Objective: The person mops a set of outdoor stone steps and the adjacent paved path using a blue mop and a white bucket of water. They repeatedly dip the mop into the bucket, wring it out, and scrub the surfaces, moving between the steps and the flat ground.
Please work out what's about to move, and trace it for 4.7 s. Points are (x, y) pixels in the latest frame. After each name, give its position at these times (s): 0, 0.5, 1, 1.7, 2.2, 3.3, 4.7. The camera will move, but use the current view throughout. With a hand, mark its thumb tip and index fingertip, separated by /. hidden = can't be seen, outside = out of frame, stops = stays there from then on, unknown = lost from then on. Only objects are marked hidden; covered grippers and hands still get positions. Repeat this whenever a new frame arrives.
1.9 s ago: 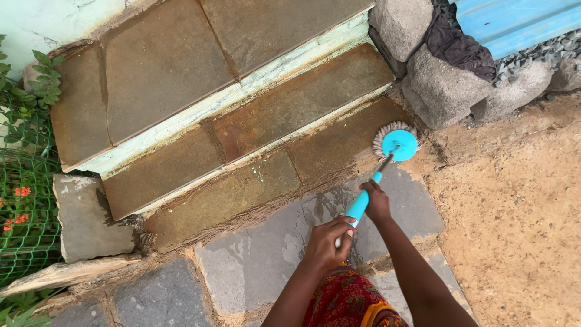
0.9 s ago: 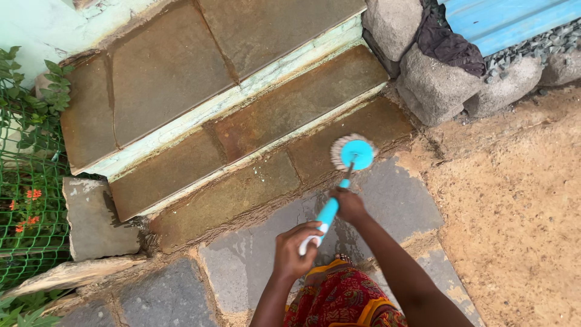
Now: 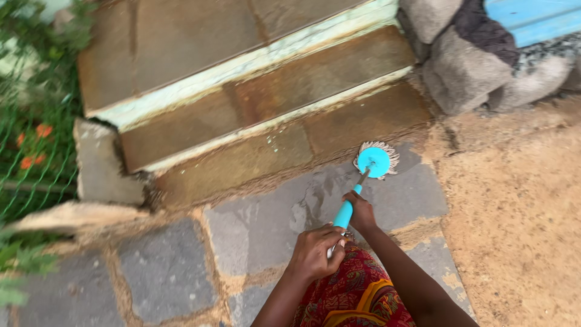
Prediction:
blue spin mop: (358, 189) (272, 236) (256, 271) (289, 229) (186, 227) (280, 245) (441, 219)
left hand: (341, 243)/(345, 239) (277, 305)/(276, 302) outside (252, 293)/(261, 284) (183, 287)/(185, 276) (249, 318)/(252, 305) (425, 245)/(429, 242)
right hand: (345, 210)/(345, 200) (278, 254)/(274, 245) (268, 286)/(265, 278) (286, 248)/(283, 235) (206, 250)/(199, 244) (280, 269)/(275, 262) (413, 223)/(415, 215)

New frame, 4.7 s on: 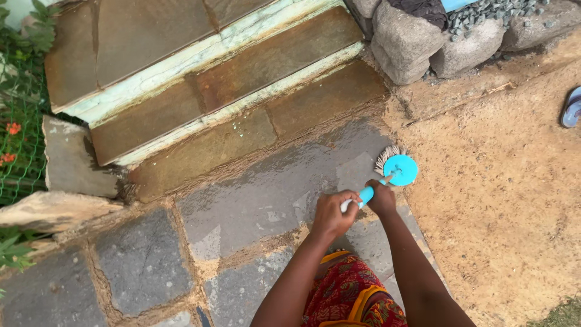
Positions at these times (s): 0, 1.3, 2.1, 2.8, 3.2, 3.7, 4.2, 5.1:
blue spin mop: (382, 183) (206, 292) (356, 241) (370, 264) (287, 299) outside outside (335, 306)
left hand: (355, 201)/(360, 199) outside (349, 311)/(353, 298) outside/(378, 320) outside outside outside outside
right hand: (365, 193)/(367, 185) (226, 308)/(220, 305) (351, 256)/(341, 244) (362, 278)/(358, 267) (296, 309)/(291, 302) outside outside (341, 319)/(331, 310)

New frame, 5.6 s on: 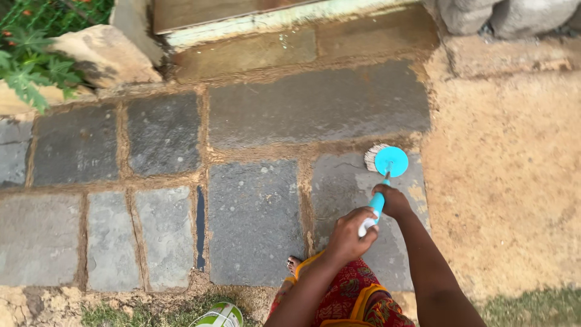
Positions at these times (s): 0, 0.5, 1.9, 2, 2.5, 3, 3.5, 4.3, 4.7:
blue spin mop: (386, 183) (380, 206) (195, 276) (198, 283) (282, 254) (388, 200) (415, 190) (362, 275) (315, 267)
left hand: (375, 226)/(375, 215) (354, 238)/(355, 224) outside outside (237, 323)/(244, 317) (360, 255)/(367, 252) (386, 244)/(394, 244) outside outside
right hand: (373, 201)/(373, 194) (364, 221)/(366, 213) (214, 295)/(210, 289) (216, 301)/(212, 296) (280, 269)/(276, 261) (369, 212)/(366, 201) (389, 200)/(389, 190) (343, 265)/(349, 256) (303, 260)/(302, 253)

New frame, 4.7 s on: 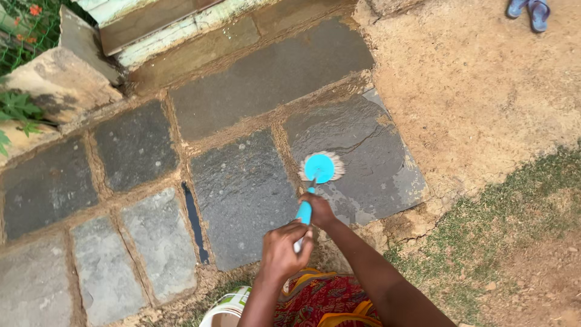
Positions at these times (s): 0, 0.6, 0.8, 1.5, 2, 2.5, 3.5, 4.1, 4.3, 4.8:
blue spin mop: (310, 191) (364, 214) (397, 204) (384, 220) (301, 235) (316, 251) (408, 190) (374, 129) (365, 107) (351, 131)
left hand: (307, 234)/(309, 235) (349, 265)/(352, 259) (379, 253)/(384, 251) (365, 260)/(368, 255) (290, 287)/(295, 281) (285, 319)/(290, 310) (402, 250)/(406, 235) (370, 187)/(375, 180) (366, 161)/(369, 155) (353, 184)/(358, 183)
right hand: (302, 208)/(299, 202) (348, 237)/(344, 226) (376, 222)/(374, 215) (363, 233)/(362, 225) (291, 251)/(290, 246) (302, 272)/(300, 261) (390, 215)/(396, 196) (370, 147)/(367, 144) (359, 126)/(358, 119) (340, 157)/(343, 147)

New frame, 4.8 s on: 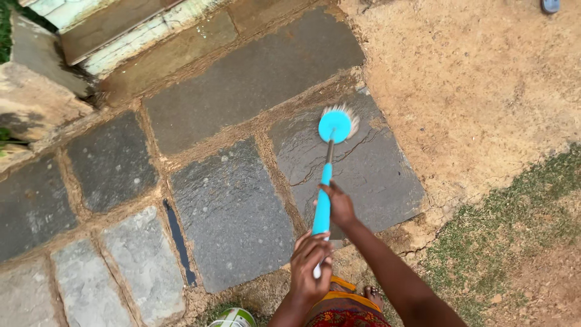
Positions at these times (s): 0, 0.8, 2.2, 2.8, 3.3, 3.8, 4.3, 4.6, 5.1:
blue spin mop: (327, 174) (340, 317) outside outside outside outside outside outside outside
left hand: (325, 256)/(330, 254) outside outside outside outside outside outside outside outside
right hand: (319, 195)/(321, 181) outside/(327, 318) outside outside outside outside outside outside outside

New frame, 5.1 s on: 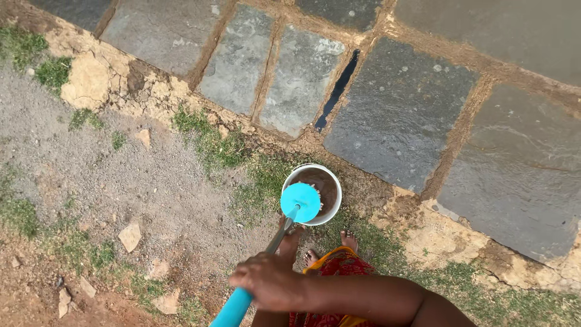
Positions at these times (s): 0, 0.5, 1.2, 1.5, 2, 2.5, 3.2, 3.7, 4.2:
blue spin mop: (275, 243) (267, 243) (251, 233) (244, 227) (233, 213) (228, 218) (235, 213) (241, 214) (251, 213)
left hand: (301, 221)/(295, 212) (293, 212)/(287, 206) (267, 223)/(264, 216) (258, 220)/(248, 209) (261, 200)/(252, 200) (263, 212)/(252, 204) (267, 200)/(259, 200) (273, 202)/(266, 198) (279, 207)/(273, 200)
right hand: (242, 293)/(244, 287) outside/(215, 296) (318, 165)/(312, 158) (311, 162)/(311, 163) (332, 157)/(310, 165) (314, 163)/(305, 155) (322, 156)/(319, 159) (326, 155)/(311, 161) (316, 155)/(316, 158)

